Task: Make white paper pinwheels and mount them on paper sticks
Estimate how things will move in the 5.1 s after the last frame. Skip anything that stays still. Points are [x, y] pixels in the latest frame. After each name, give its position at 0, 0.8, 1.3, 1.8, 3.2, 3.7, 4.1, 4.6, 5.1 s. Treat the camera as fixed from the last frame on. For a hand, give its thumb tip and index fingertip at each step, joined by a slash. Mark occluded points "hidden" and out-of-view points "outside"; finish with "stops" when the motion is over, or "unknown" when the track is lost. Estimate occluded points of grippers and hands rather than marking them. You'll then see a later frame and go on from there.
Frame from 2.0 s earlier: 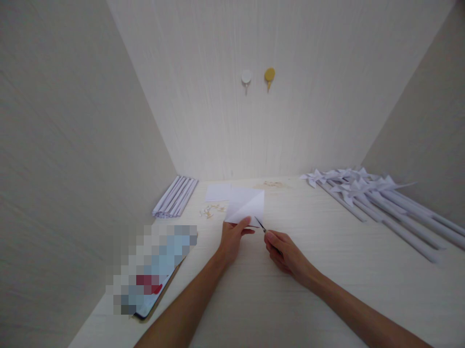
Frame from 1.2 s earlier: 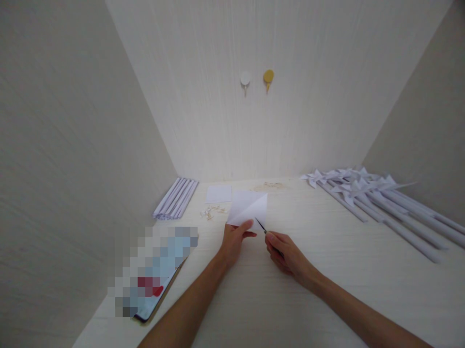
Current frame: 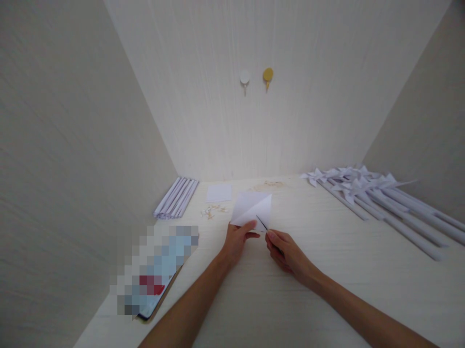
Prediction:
creased white paper square: [251, 210] [255, 211] [255, 212] [237, 208] [243, 205] stops
left hand: [258, 222]/[255, 212] [260, 224]/[258, 215] [261, 224]/[259, 220] [245, 217]/[242, 210] [251, 215]/[252, 218] stops
right hand: [265, 230]/[272, 248] [265, 229]/[272, 248] [266, 229]/[273, 248] [271, 227]/[276, 244] [273, 223]/[268, 236] [268, 229]/[268, 247] stops

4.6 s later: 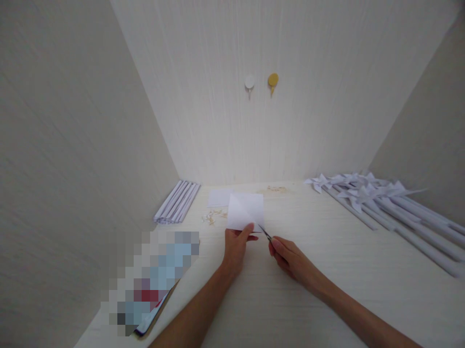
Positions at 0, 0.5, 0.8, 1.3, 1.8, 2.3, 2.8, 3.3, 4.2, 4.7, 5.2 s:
creased white paper square: [246, 212] [246, 211] [245, 211] [246, 211] [246, 212] [247, 213] [251, 214] [252, 216] [254, 216] stops
left hand: [253, 223]/[253, 221] [253, 223]/[254, 223] [254, 223]/[254, 221] [254, 223]/[254, 222] [254, 224]/[251, 216] [255, 225]/[253, 218] [258, 227]/[256, 219] [259, 229]/[257, 221] [259, 228]/[257, 226] [259, 227]/[259, 224] [261, 228]/[263, 227]

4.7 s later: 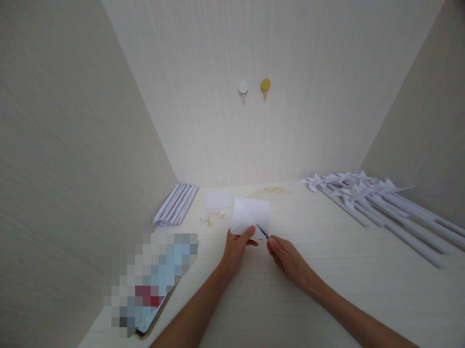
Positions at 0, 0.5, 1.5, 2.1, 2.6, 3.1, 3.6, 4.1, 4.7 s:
creased white paper square: [251, 217] [253, 219] [254, 221] [240, 214] [259, 224] [262, 220] [243, 212] stops
small dark thread snips: [268, 239] [269, 238] [270, 238] [283, 226] [286, 229] [289, 228] [268, 238] stops
left hand: [255, 227]/[255, 224] [257, 228]/[259, 227] [259, 230]/[260, 230] [245, 225]/[245, 221] [247, 220]/[250, 225] [268, 233]/[268, 235] [249, 221]/[252, 220] [251, 222]/[252, 217] [252, 224]/[252, 218]
right hand: [268, 237]/[274, 256] [269, 237]/[274, 256] [268, 238]/[272, 255] [275, 229]/[282, 243] [270, 232]/[277, 235] [272, 231]/[280, 239] [270, 236]/[271, 255] stops

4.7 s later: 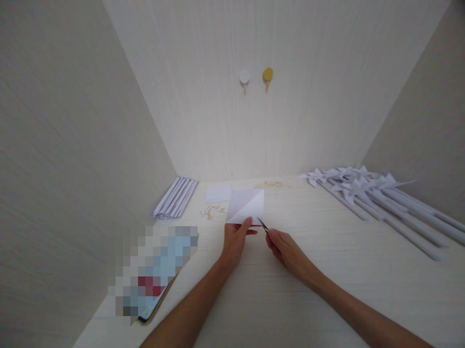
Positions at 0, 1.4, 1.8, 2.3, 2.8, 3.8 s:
small dark thread snips: [267, 231] [268, 231] [268, 231] [268, 230] [270, 230] [287, 220]
left hand: [252, 217]/[252, 211] [253, 217]/[252, 211] [256, 220]/[256, 216] [258, 222]/[257, 218] [261, 224]/[260, 220] [249, 221]/[246, 216]
right hand: [268, 229]/[271, 249] [268, 229]/[273, 249] [269, 229]/[273, 249] [269, 229]/[273, 249] [270, 229]/[273, 249] [277, 221]/[277, 231]

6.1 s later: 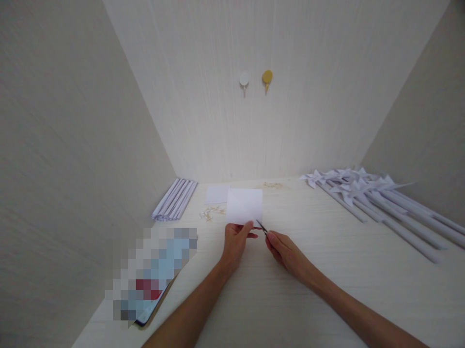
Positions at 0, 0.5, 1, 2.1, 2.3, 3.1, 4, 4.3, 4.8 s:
creased white paper square: [245, 207] [245, 207] [247, 208] [252, 212] [252, 212] [256, 214] [242, 210] [254, 214] [255, 217]
small dark thread snips: [266, 232] [266, 232] [267, 232] [268, 234] [268, 233] [269, 233] [281, 225] [284, 227] [277, 229]
left hand: [254, 221]/[258, 222] [255, 221]/[258, 222] [256, 223]/[260, 224] [256, 223]/[256, 221] [256, 223]/[257, 221] [260, 226]/[261, 226] [249, 219]/[249, 217] [258, 225]/[258, 227] [264, 227]/[263, 230]
right hand: [267, 232]/[272, 251] [267, 233]/[273, 252] [267, 232]/[273, 251] [268, 233]/[273, 251] [268, 233]/[273, 251] [267, 232]/[271, 250] [271, 227]/[276, 239] [269, 229]/[272, 237] [266, 236]/[270, 243]

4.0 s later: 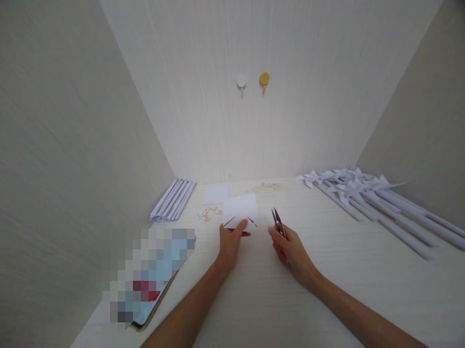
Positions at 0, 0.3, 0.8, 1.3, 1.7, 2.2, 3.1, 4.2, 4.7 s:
creased white paper square: [240, 211] [252, 215] [253, 217] [247, 220] [249, 220] [250, 220] [236, 216] [237, 215] [232, 215]
small dark thread snips: [279, 225] [282, 227] [275, 230] [278, 229] [279, 229] [280, 228] [262, 236] stops
left hand: [247, 220]/[247, 218] [256, 225]/[256, 227] [262, 228]/[261, 230] [259, 227]/[257, 223] [261, 229]/[257, 222] [261, 229]/[261, 228] [247, 218]/[248, 218] [249, 220]/[248, 221] [244, 217]/[242, 215]
right hand: [268, 227]/[274, 240] [267, 230]/[269, 238] [264, 237]/[268, 243] [261, 238]/[264, 238] [261, 235]/[265, 238] [263, 233]/[269, 239] [262, 235]/[267, 254] stops

